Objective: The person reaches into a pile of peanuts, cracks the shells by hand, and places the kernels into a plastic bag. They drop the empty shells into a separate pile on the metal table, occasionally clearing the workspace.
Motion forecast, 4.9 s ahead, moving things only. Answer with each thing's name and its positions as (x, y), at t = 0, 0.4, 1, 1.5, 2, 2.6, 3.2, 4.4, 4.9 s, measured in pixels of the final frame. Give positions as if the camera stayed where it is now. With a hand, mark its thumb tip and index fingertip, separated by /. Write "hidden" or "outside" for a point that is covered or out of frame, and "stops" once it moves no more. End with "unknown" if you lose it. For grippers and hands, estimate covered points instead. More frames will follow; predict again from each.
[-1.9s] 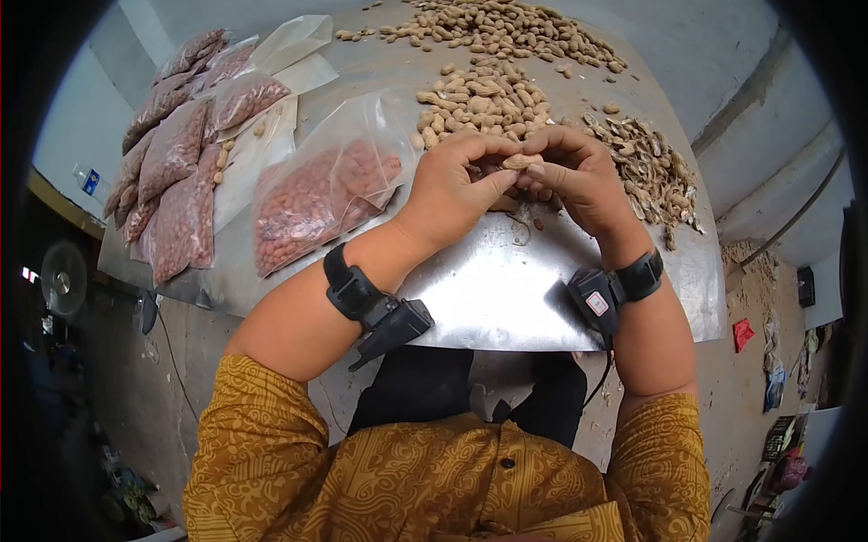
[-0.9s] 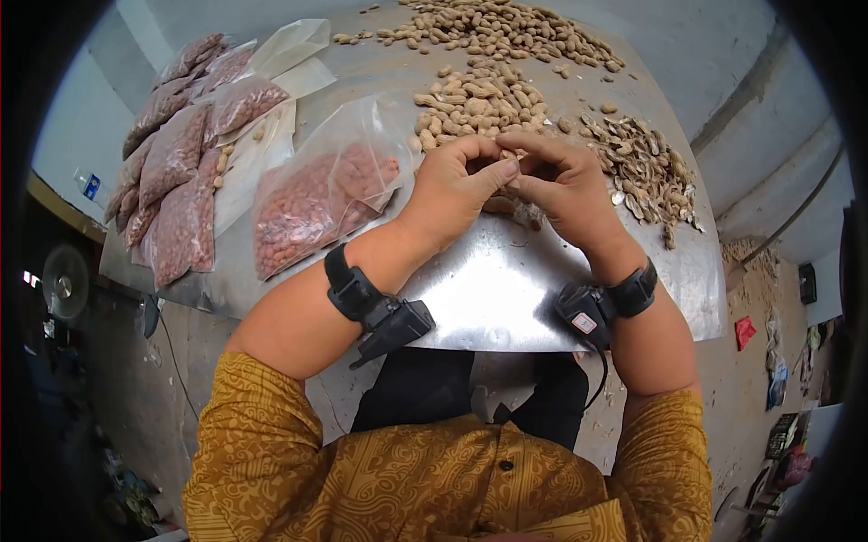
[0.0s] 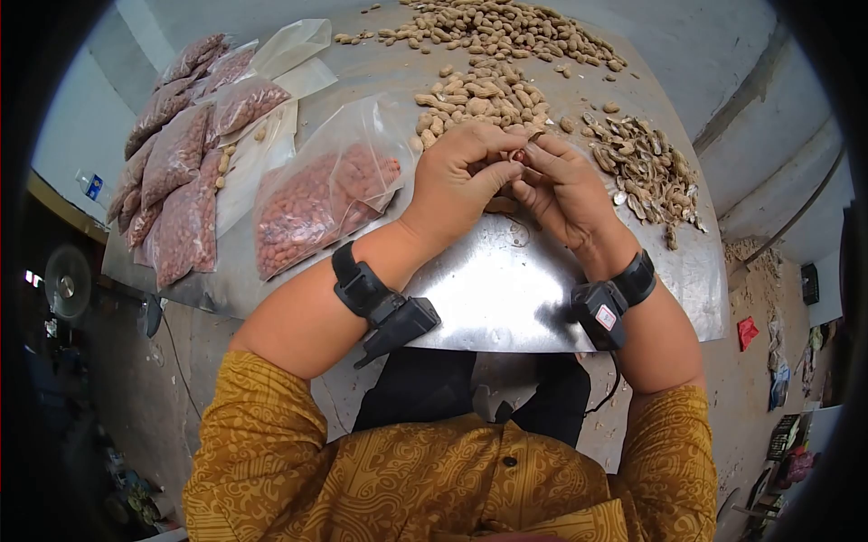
peanut pod: hidden hidden (540, 144) (537, 145) (528, 151) (519, 159) (525, 148) (527, 137) (525, 137)
left hand: (509, 165)/(520, 141) (514, 168)/(526, 146) (506, 153)/(507, 130) (514, 157)/(519, 138) (517, 163)/(518, 139) (522, 175)/(528, 173) (526, 164)/(529, 163) (520, 151)/(529, 155) (514, 154)/(518, 144)
right hand: (534, 143)/(518, 142) (534, 142)/(522, 148) (624, 115)/(634, 102) (549, 154)/(550, 142) (540, 153)/(538, 146) (521, 154)/(514, 151) (534, 146)/(516, 143) (544, 142)/(520, 149) (532, 145)/(519, 155)

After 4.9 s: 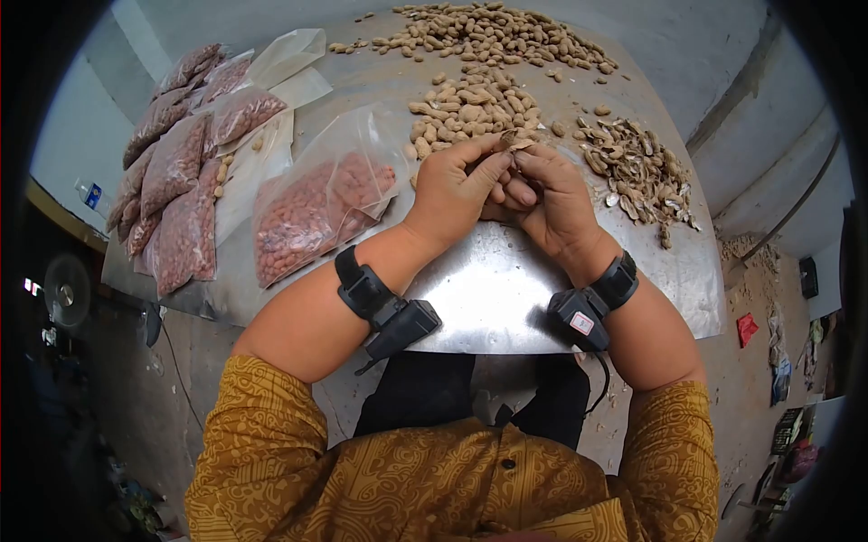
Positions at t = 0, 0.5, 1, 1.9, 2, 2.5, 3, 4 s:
peanut pod: (514, 142) (491, 129) (502, 133) hidden hidden hidden hidden hidden
peanut pod: hidden hidden hidden hidden hidden hidden (595, 106) (693, 102)
left hand: (505, 159)/(509, 149) (492, 144)/(496, 139) (493, 143)/(495, 136) (501, 131)/(511, 120) (502, 134)/(513, 123) (528, 163)/(540, 168) (614, 228)/(616, 263) (642, 252)/(630, 307)
right hand: (522, 150)/(510, 160) (533, 145)/(524, 152) (562, 150)/(562, 146) (547, 190)/(536, 181) (546, 189)/(536, 179) (544, 164)/(545, 162) (613, 109)/(596, 113) (699, 117)/(690, 102)

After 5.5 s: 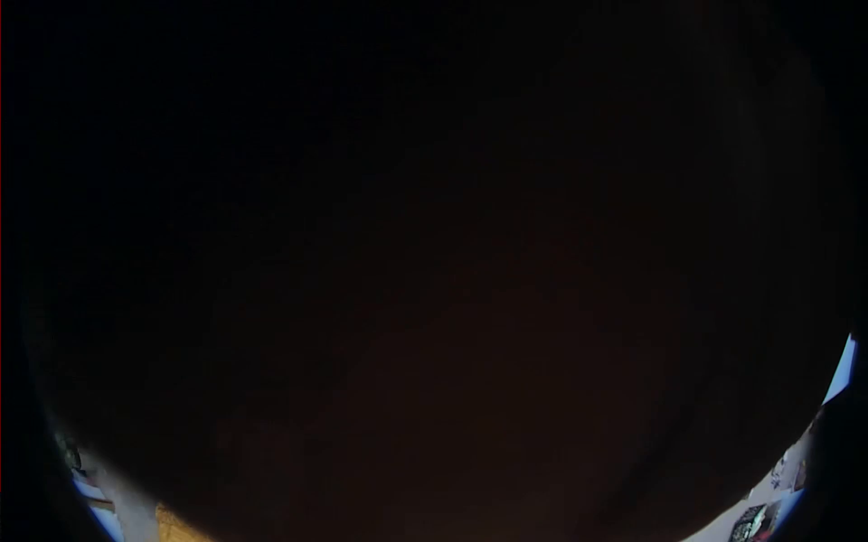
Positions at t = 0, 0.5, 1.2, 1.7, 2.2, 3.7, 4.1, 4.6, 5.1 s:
peanut pod: hidden hidden hidden hidden (631, 222) (614, 235) (612, 234) (584, 243) (564, 249)
left hand: (372, 368)/(387, 386) (520, 366)/(528, 386) (559, 384)/(560, 404) (575, 389)/(574, 412) (375, 426)/(383, 444) (312, 461)/(312, 469) (306, 460)/(306, 467) (265, 481)/(264, 489) (504, 287)/(508, 264)
right hand: (652, 233)/(641, 220) (645, 226)/(637, 215) (631, 235)/(617, 242) (631, 239)/(616, 237) (633, 232)/(623, 238) (622, 238)/(611, 247) (621, 238)/(610, 247) (596, 241)/(590, 247) (576, 243)/(568, 254)

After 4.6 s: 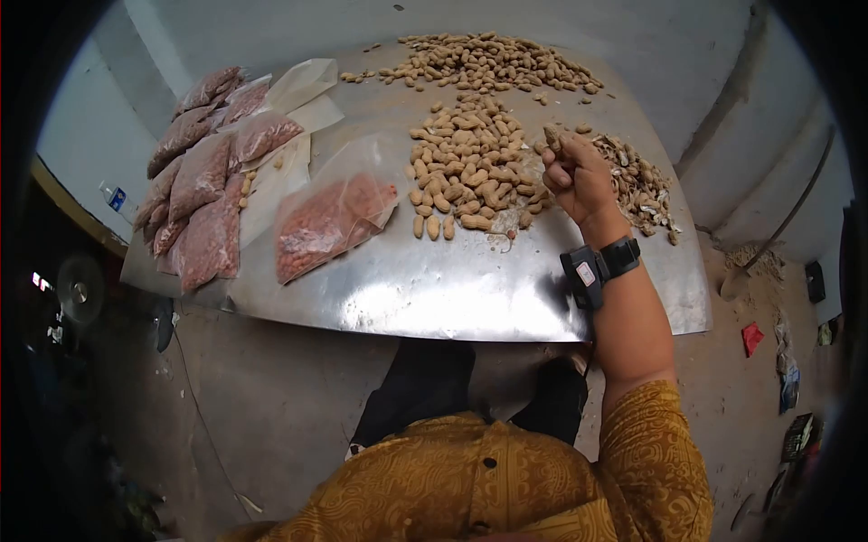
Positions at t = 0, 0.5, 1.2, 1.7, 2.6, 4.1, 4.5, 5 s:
peanut pod: (552, 138) (529, 149) (505, 153) (508, 155) (536, 143) hidden hidden hidden
left hand: (310, 467)/(311, 476) (457, 201)/(461, 177) (505, 158)/(507, 154) (504, 158)/(505, 159) (518, 166)/(523, 148) (537, 254)/(539, 240) (538, 248)/(542, 240) (532, 235)/(536, 226)
right hand: (566, 133)/(561, 141) (542, 139)/(537, 153) (513, 158)/(504, 159) (512, 163)/(509, 165) (545, 145)/(532, 153) (566, 147)/(560, 130) (446, 125)/(438, 123) (410, 108)/(408, 112)

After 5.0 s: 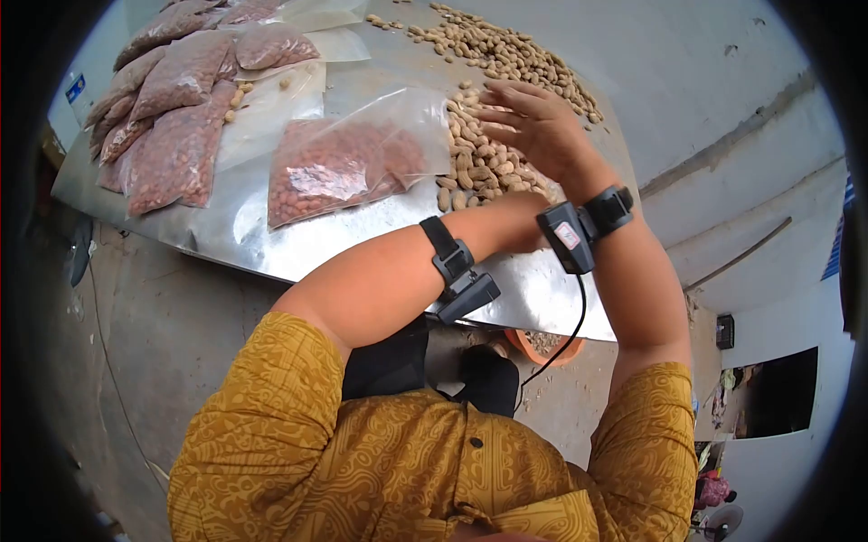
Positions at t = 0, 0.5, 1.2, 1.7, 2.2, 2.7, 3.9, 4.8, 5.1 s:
peanut pod: hidden hidden hidden hidden (563, 161) (560, 165) (564, 169) (562, 184) (564, 176)
left hand: (550, 237)/(552, 229) (532, 168)/(532, 161) (538, 230)/(533, 218) (551, 207)/(551, 191) (555, 169)/(555, 157) (560, 166)/(556, 156) (566, 175)/(567, 165) (566, 183)/(560, 195) (559, 168)/(560, 179)
right hand: (509, 89)/(493, 89) (572, 187)/(568, 182) (591, 190)/(587, 187) (561, 150)/(556, 144) (573, 168)/(574, 154) (561, 175)/(566, 166) (579, 170)/(568, 151) (557, 194)/(551, 168) (557, 181)/(558, 168)

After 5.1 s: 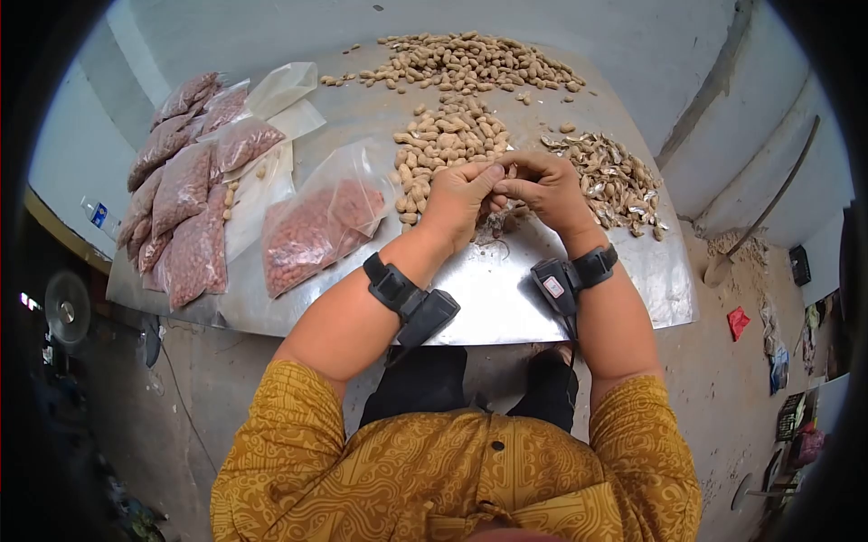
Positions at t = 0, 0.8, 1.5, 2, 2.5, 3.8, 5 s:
left hand: (497, 166)/(506, 176) (509, 181)/(509, 161) (495, 173)/(500, 139) (491, 167)/(491, 150) (497, 172)/(499, 157) (505, 172)/(509, 159) (491, 163)/(488, 151)
right hand: (501, 180)/(498, 166) (518, 148)/(502, 169) (546, 161)/(547, 157) (513, 179)/(513, 176) (508, 167)/(495, 164) (524, 155)/(515, 163) (550, 183)/(542, 175)

